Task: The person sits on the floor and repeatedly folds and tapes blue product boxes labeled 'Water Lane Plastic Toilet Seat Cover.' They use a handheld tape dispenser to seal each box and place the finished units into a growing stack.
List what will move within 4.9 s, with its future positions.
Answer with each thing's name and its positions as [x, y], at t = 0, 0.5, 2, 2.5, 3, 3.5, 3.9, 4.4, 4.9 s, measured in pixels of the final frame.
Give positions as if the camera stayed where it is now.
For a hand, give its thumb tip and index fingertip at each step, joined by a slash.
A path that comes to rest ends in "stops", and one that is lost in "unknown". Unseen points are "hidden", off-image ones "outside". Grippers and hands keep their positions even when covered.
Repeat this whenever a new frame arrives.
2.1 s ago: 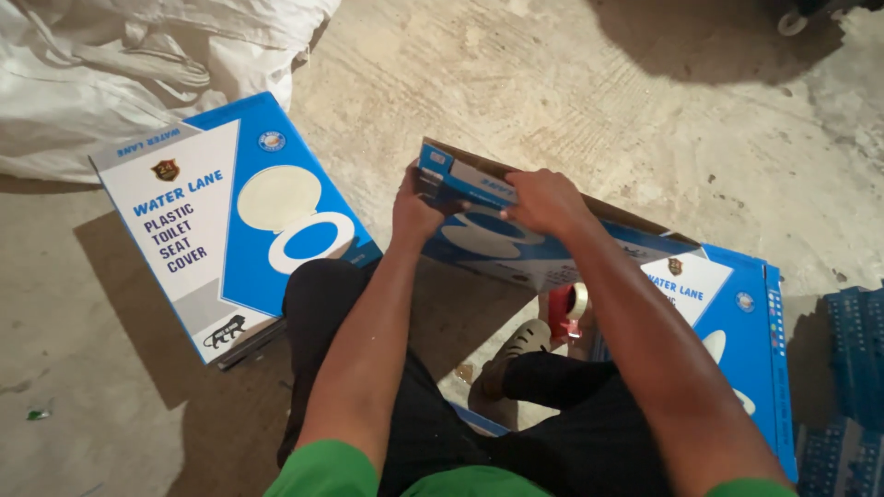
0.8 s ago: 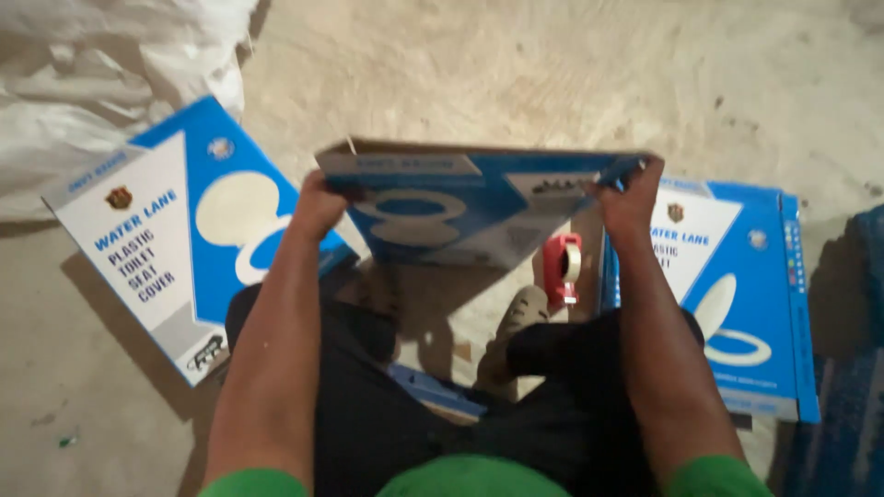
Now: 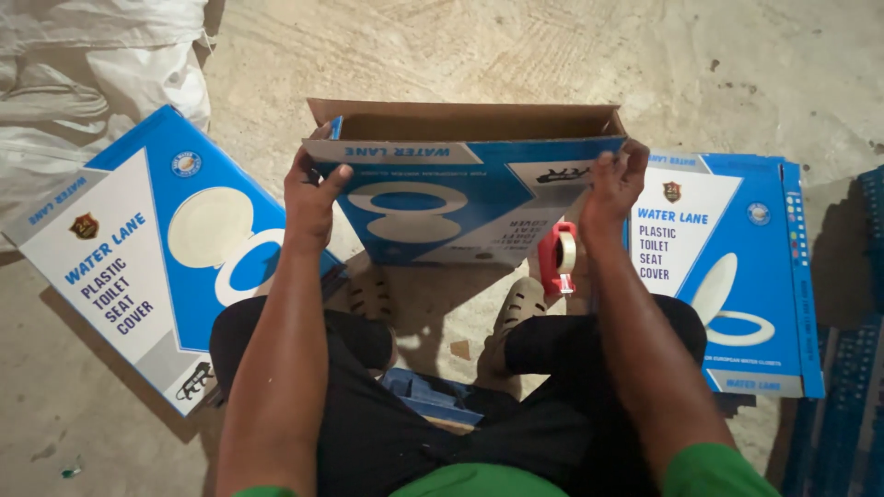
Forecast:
blue and white Water Lane box: [463, 186] [458, 190] [457, 205] [466, 204] [460, 196] [457, 198] [457, 196] [476, 186] [475, 185]
left hand: [354, 170]/[328, 127] [351, 176]/[329, 138] [377, 179]/[363, 131] [444, 205]/[462, 142] [465, 202]/[472, 138] [466, 194]/[477, 140] [491, 190]/[509, 162] [486, 195]/[495, 170] [487, 200]/[497, 174]
right hand: [603, 153]/[620, 146] [603, 148]/[594, 142] [499, 184]/[496, 159] [555, 180]/[627, 150] [544, 169]/[581, 150] [550, 189]/[568, 159] [560, 195]/[582, 156] [553, 300]/[566, 285] [542, 278]/[545, 280]

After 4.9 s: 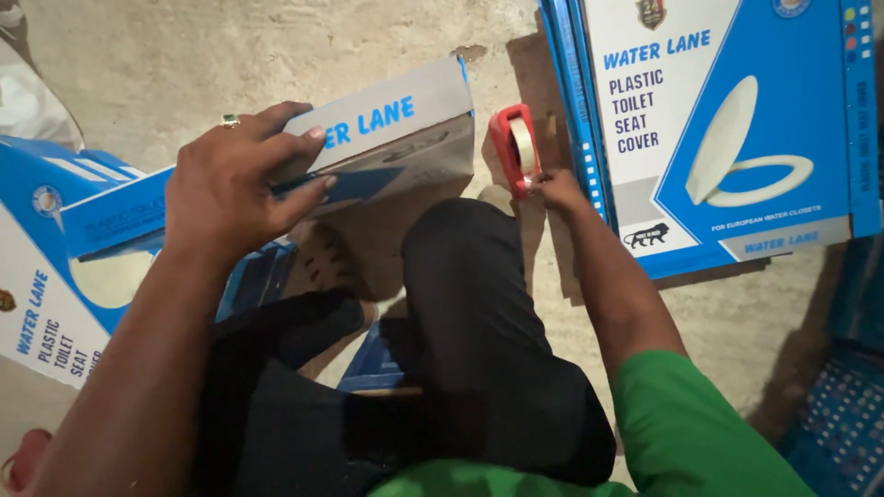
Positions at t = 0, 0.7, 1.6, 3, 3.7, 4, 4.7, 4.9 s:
blue and white Water Lane box: [290, 173] [291, 168] [275, 163] [282, 179] [293, 182] [285, 193] [265, 104] [285, 95]
left hand: [323, 184]/[318, 140] [326, 178]/[318, 145] [306, 182]/[294, 149] [316, 192]/[321, 146] [315, 199]/[323, 157] [320, 196]/[319, 157] [182, 201]/[147, 153] [191, 203]/[158, 174]
right hand: [525, 184]/[533, 182] [530, 177]/[539, 183] [527, 224]/[537, 223] [417, 128]/[483, 68] [407, 110]/[453, 42] [409, 147]/[425, 44] [568, 114]/[583, 105] [548, 190]/[564, 177]

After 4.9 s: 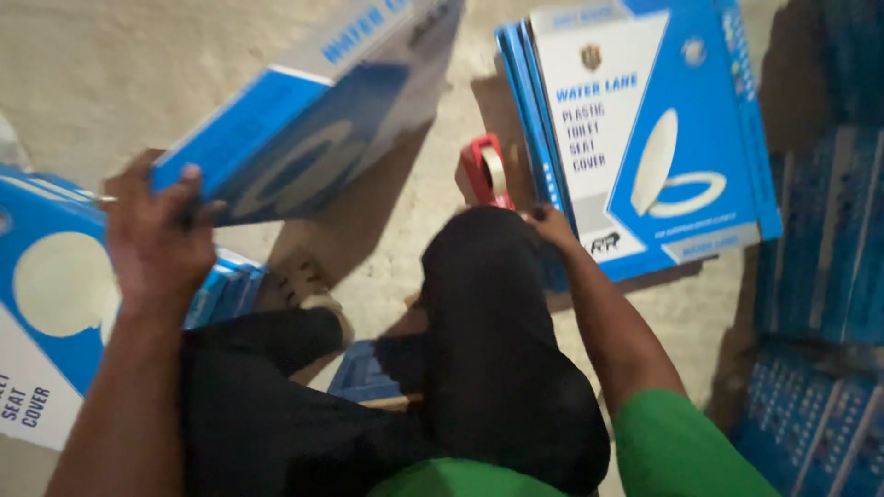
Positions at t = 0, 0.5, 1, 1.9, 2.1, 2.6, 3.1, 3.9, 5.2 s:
blue and white Water Lane box: [318, 117] [316, 128] [316, 126] [293, 135] [291, 137] [352, 109] [321, 105] [321, 84] [319, 123]
left hand: [218, 210]/[198, 181] [214, 209]/[203, 183] [223, 205]/[212, 180] [202, 215]/[186, 190] [199, 220]/[185, 194] [235, 213]/[213, 182] [224, 214]/[215, 178] [225, 210]/[214, 172] [225, 215]/[192, 180]
right hand: [515, 213]/[527, 203] [488, 208]/[489, 206] [496, 196]/[500, 200] [510, 221]/[512, 220] [508, 223]/[510, 226] [548, 164]/[544, 165] [269, 156]/[284, 162] [260, 156]/[289, 160] [439, 139]/[443, 114]

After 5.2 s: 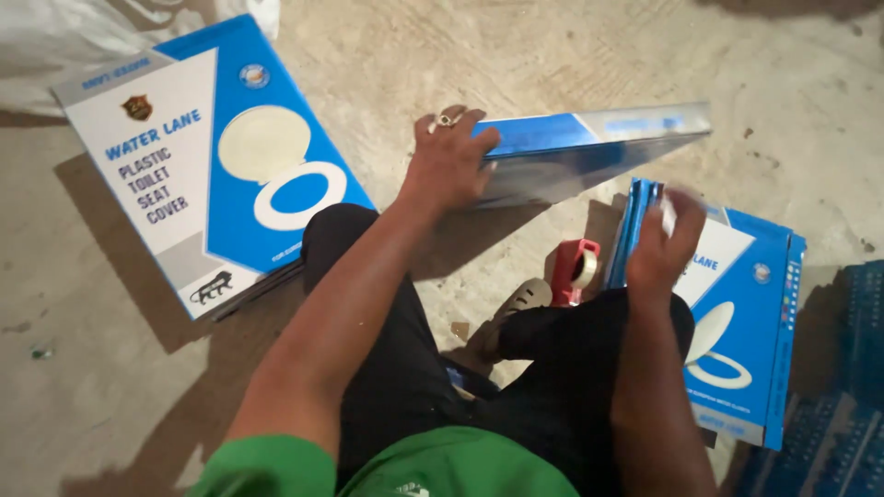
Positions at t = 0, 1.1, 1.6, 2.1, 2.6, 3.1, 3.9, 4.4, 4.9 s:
blue and white Water Lane box: [566, 152] [195, 89] [218, 160] [231, 163] stops
blue and white Water Lane box: [721, 318] [721, 318] [721, 318] [723, 304] [730, 301] [872, 261] [661, 177] [712, 82] [565, 185]
left hand: [489, 169]/[495, 138] [294, 207]/[278, 197] [292, 232]/[301, 235] [292, 245]/[297, 253] [324, 170]/[318, 169] [612, 280]/[630, 233] [468, 160]/[471, 104] [553, 210]/[516, 150] [481, 135]/[453, 116]
right hand: [654, 205]/[666, 192] [616, 233]/[615, 231] [748, 284]/[760, 292] [653, 365]/[640, 364] [667, 371]/[668, 372] [834, 363]/[856, 348] [805, 346]/[843, 357] [819, 179]/[845, 149] [594, 162]/[602, 115]

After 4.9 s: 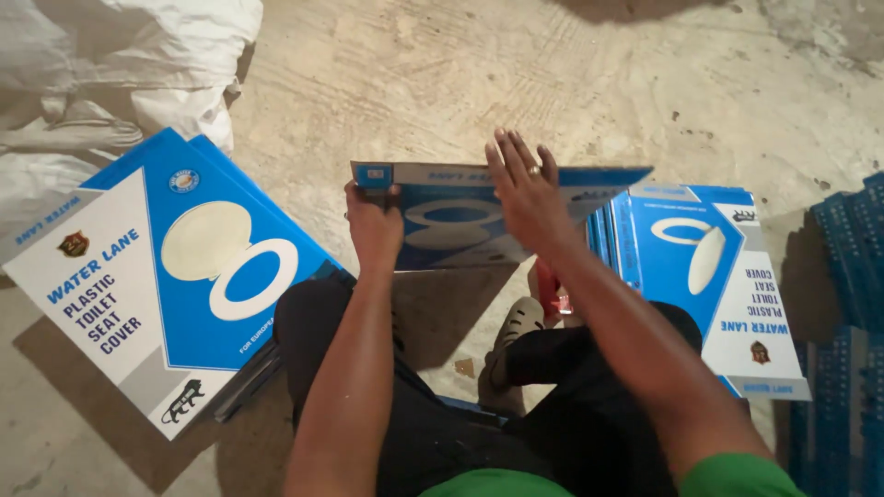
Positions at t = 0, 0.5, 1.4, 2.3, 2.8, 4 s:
blue and white Water Lane box: [483, 214] [461, 215] [464, 224] [502, 211] [514, 195] [511, 205]
left hand: [397, 187]/[369, 177] [378, 199]/[347, 183] [419, 219]/[364, 180] [406, 229]/[406, 195] [396, 215]/[390, 181] [399, 181]/[382, 157]
right hand: [497, 188]/[488, 148] [478, 212]/[460, 180] [441, 202]/[438, 186] [625, 194]/[683, 135] [609, 218]/[611, 191] [615, 187]/[609, 178]

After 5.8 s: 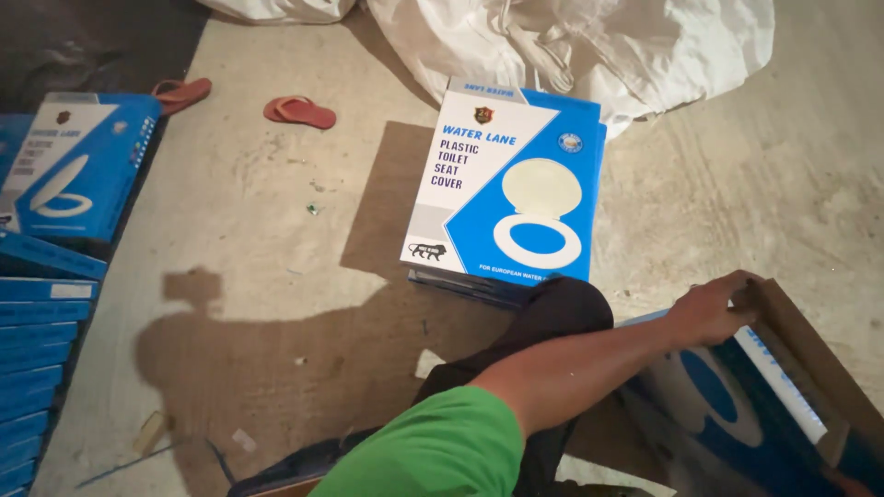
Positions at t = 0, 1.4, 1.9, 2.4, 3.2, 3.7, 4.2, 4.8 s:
blue and white Water Lane box: [753, 400] [749, 419] [745, 406] [753, 407] [831, 468] [778, 422] [822, 415] [880, 447]
left hand: [758, 315]/[759, 281] [775, 424]/[866, 424] [807, 457]/[871, 433] [819, 448]/[877, 435] [827, 492]/[867, 466] [814, 444]/[817, 438] [833, 442]/outside [873, 465]/outside

